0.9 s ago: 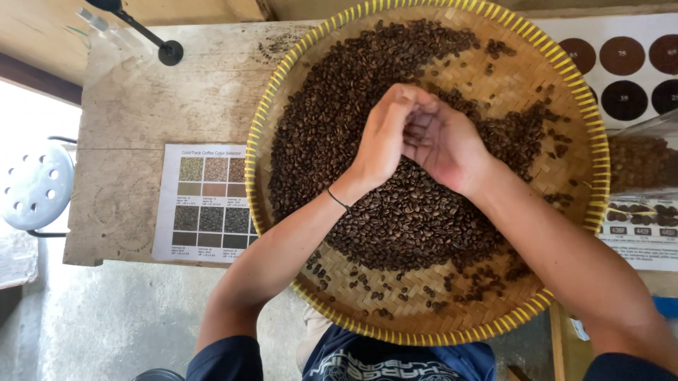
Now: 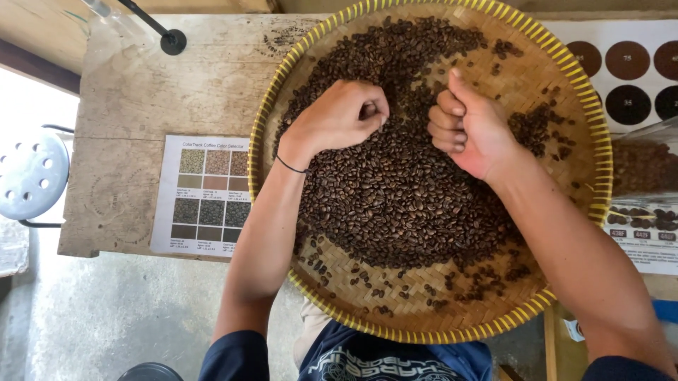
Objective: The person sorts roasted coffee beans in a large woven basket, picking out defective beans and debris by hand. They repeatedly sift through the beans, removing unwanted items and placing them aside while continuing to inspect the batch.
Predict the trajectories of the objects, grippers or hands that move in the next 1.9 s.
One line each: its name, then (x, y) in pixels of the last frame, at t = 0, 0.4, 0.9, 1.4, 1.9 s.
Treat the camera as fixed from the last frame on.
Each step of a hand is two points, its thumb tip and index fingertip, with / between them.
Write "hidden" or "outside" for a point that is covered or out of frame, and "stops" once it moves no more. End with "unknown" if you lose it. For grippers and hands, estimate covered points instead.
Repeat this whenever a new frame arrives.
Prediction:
left hand: (378, 118)/(386, 124) (374, 138)/(379, 137) (375, 138)/(378, 136) (405, 114)/(403, 112) (396, 90)/(420, 75)
right hand: (452, 71)/(461, 115) (441, 90)/(428, 95) (434, 93)/(422, 97) (436, 92)/(414, 103) (438, 91)/(410, 107)

